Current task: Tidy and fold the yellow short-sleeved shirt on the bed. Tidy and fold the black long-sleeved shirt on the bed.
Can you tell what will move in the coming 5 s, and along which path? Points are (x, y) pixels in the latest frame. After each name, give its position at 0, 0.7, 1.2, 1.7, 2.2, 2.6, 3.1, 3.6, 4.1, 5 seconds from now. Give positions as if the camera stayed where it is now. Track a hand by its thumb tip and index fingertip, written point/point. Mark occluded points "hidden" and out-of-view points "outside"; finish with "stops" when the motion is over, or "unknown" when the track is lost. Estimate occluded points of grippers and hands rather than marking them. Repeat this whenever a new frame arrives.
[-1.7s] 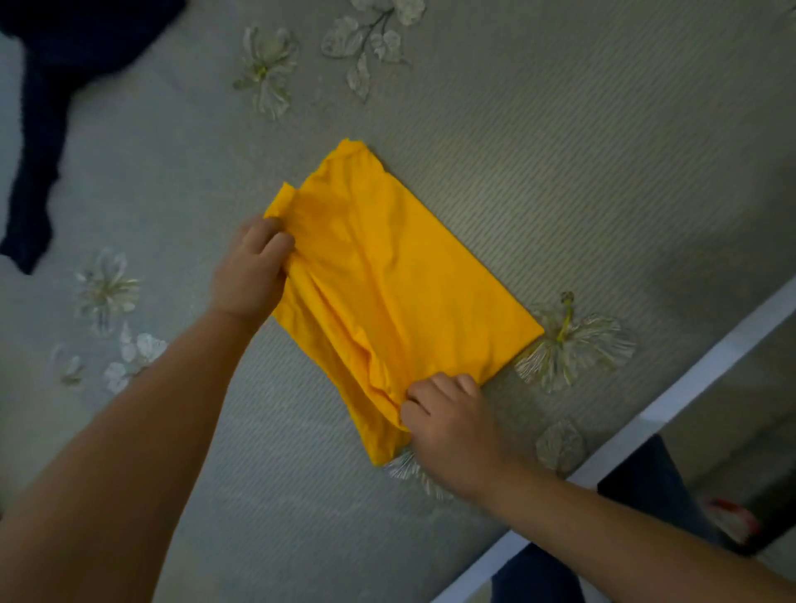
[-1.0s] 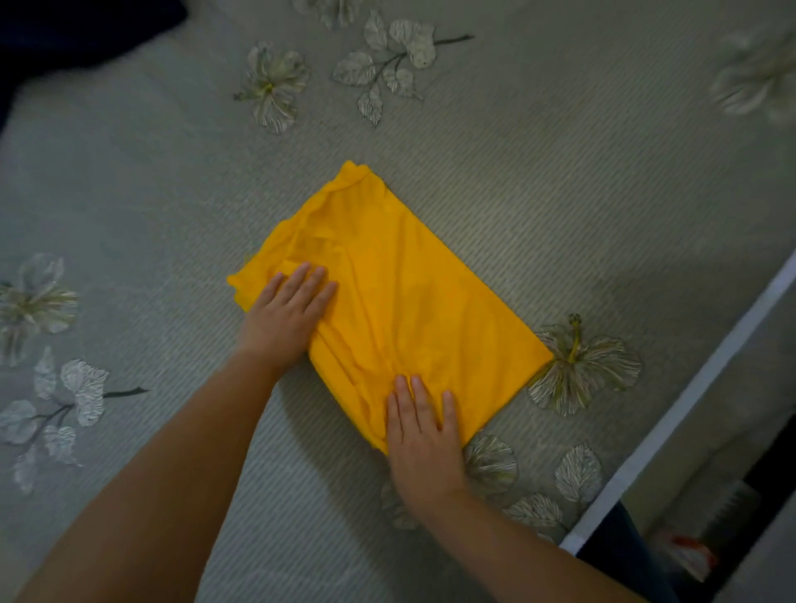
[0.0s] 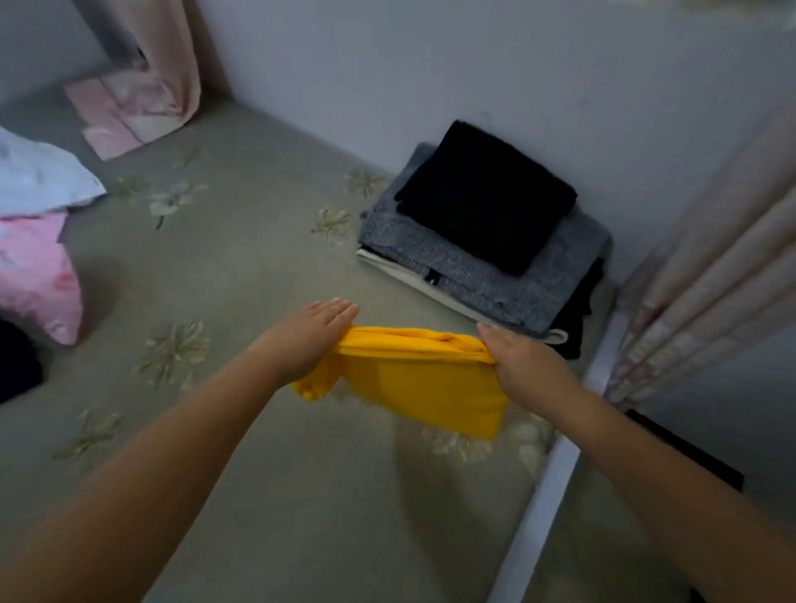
yellow short-sleeved shirt: (413, 373) (509, 169) (503, 183) hidden hidden hidden hidden hidden hidden hidden
left hand: (325, 329)/(358, 289) (442, 228)/(458, 203) (364, 248)/(358, 229) outside unknown
right hand: (495, 350)/(475, 309) (513, 263)/(509, 229) (426, 281)/(417, 250) outside unknown

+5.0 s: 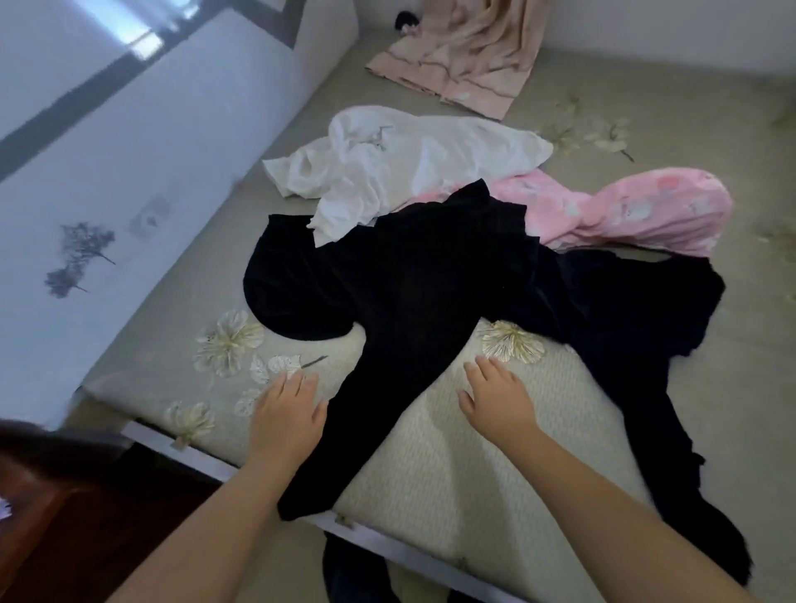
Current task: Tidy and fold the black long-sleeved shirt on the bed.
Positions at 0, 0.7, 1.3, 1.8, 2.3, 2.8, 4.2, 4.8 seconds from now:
black long-sleeved polo shirt: (404, 280) (388, 288) (424, 333) (464, 422) (456, 427) (455, 427) (382, 442) (371, 451)
left hand: (319, 400)/(308, 372) (338, 347)/(334, 340) (365, 398)/(366, 404) (435, 424)/(435, 405) (396, 460)/(387, 466) (557, 486)/(526, 457) (302, 422)/(305, 420) (272, 436)/(277, 431)
right hand: (458, 383)/(463, 353) (420, 366)/(433, 358) (522, 456)/(521, 459) (559, 436)/(577, 417) (561, 525)/(556, 514) outside/(581, 563) (373, 386)/(374, 374) (374, 363)/(382, 365)

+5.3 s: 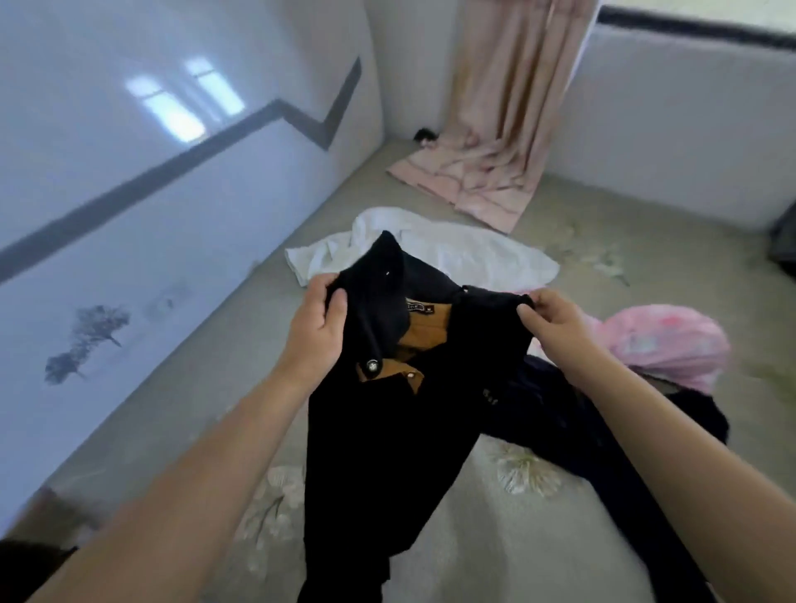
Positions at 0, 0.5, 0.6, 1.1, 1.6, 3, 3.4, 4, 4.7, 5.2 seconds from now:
black long-sleeved polo shirt: (398, 423) outside outside hidden outside hidden (386, 548) (296, 378) hidden hidden
left hand: (337, 290)/(348, 289) outside outside unknown
right hand: (512, 309)/(517, 317) outside outside unknown

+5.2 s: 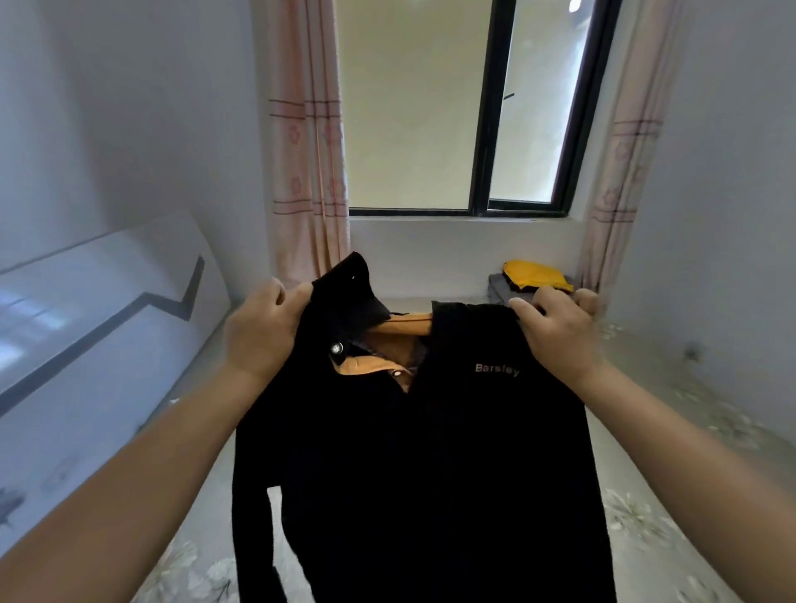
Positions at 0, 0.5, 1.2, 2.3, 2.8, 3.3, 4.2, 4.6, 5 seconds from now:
black long-sleeved polo shirt: (423, 479) (387, 465) (384, 484) (376, 495) (380, 516) (377, 503) (387, 502) (382, 501) (389, 492)
left hand: (307, 285)/(294, 309) (321, 379)/(328, 371) (355, 449)/(351, 430) outside outside (235, 590)/(245, 582) (346, 486)/(344, 481) (330, 497)/(333, 485) (329, 451)/(327, 450)
right hand: (531, 307)/(524, 309) (458, 411)/(448, 398) (406, 448)/(407, 430) outside/(472, 594) outside (362, 574)/(357, 560) (419, 505)/(426, 485) (395, 506)/(386, 496) (453, 479)/(471, 463)

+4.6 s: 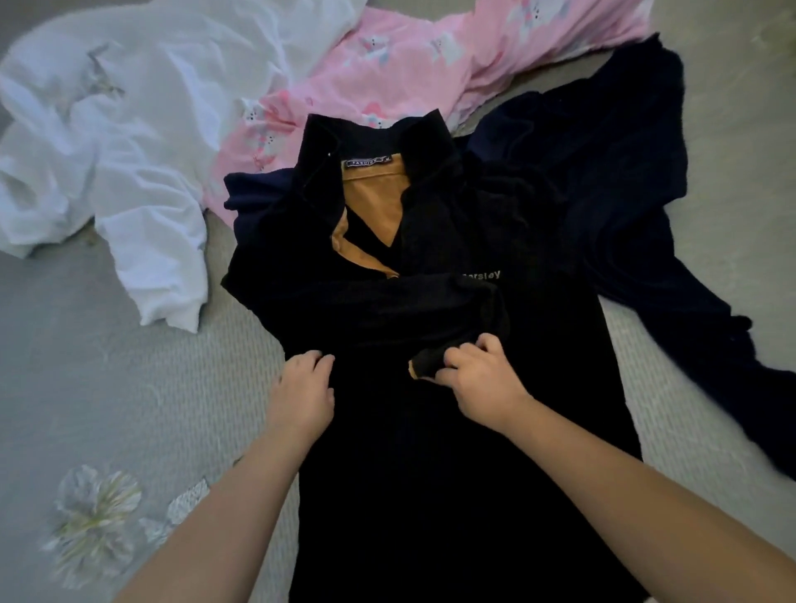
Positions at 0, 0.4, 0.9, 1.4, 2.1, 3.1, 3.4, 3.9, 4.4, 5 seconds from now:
black long-sleeved polo shirt: (429, 385) (442, 372) (405, 379) (422, 378) (406, 370) (476, 459) (413, 399) (420, 372) (419, 374) (414, 353)
left hand: (329, 377)/(329, 345) (299, 304)/(297, 288) (225, 291)/(227, 293) (294, 390)/(288, 374) (412, 448)/(413, 407) (376, 428)/(360, 373) (233, 452)/(214, 420) (309, 377)/(284, 329) (264, 424)/(261, 437) (252, 327)/(251, 324)
right hand: (456, 391)/(435, 373) (575, 324)/(617, 281) (598, 298)/(585, 289) (510, 288)/(517, 263) (607, 434)/(638, 408) outside (380, 353)/(360, 342) (518, 334)/(495, 301) (513, 337)/(492, 317) (565, 211)/(560, 193)

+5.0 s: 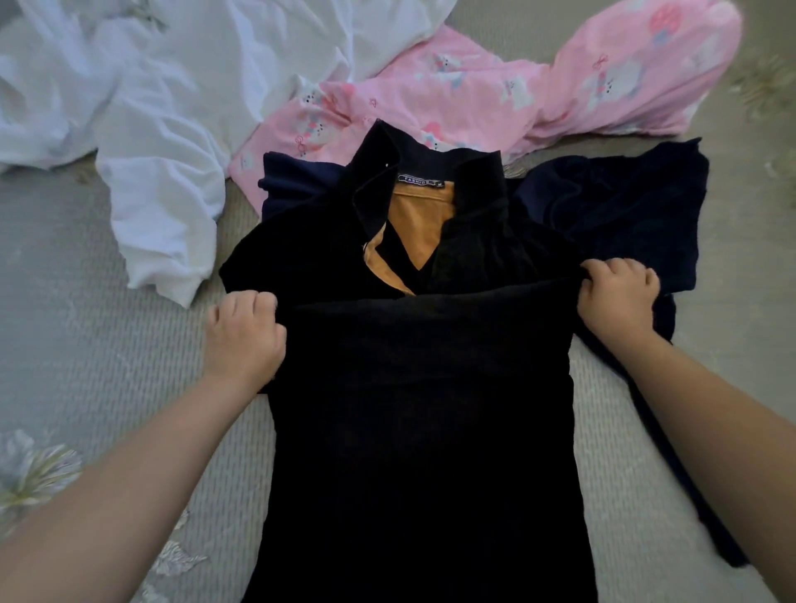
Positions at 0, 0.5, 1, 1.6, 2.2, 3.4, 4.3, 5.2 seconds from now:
black long-sleeved polo shirt: (417, 379) (413, 373) (410, 382) (410, 362) (406, 364) (371, 572) (380, 602) (393, 414)
left hand: (266, 321)/(259, 316) (371, 594)/(351, 543) outside/(394, 570) outside/(315, 568) outside/(294, 581) outside outside (247, 298)/(257, 252)
right hand: (595, 280)/(591, 261) (543, 564)/(562, 517) (570, 563)/(554, 519) (495, 539)/(478, 487) (573, 558)/(538, 506) outside outside (567, 345)/(576, 326)

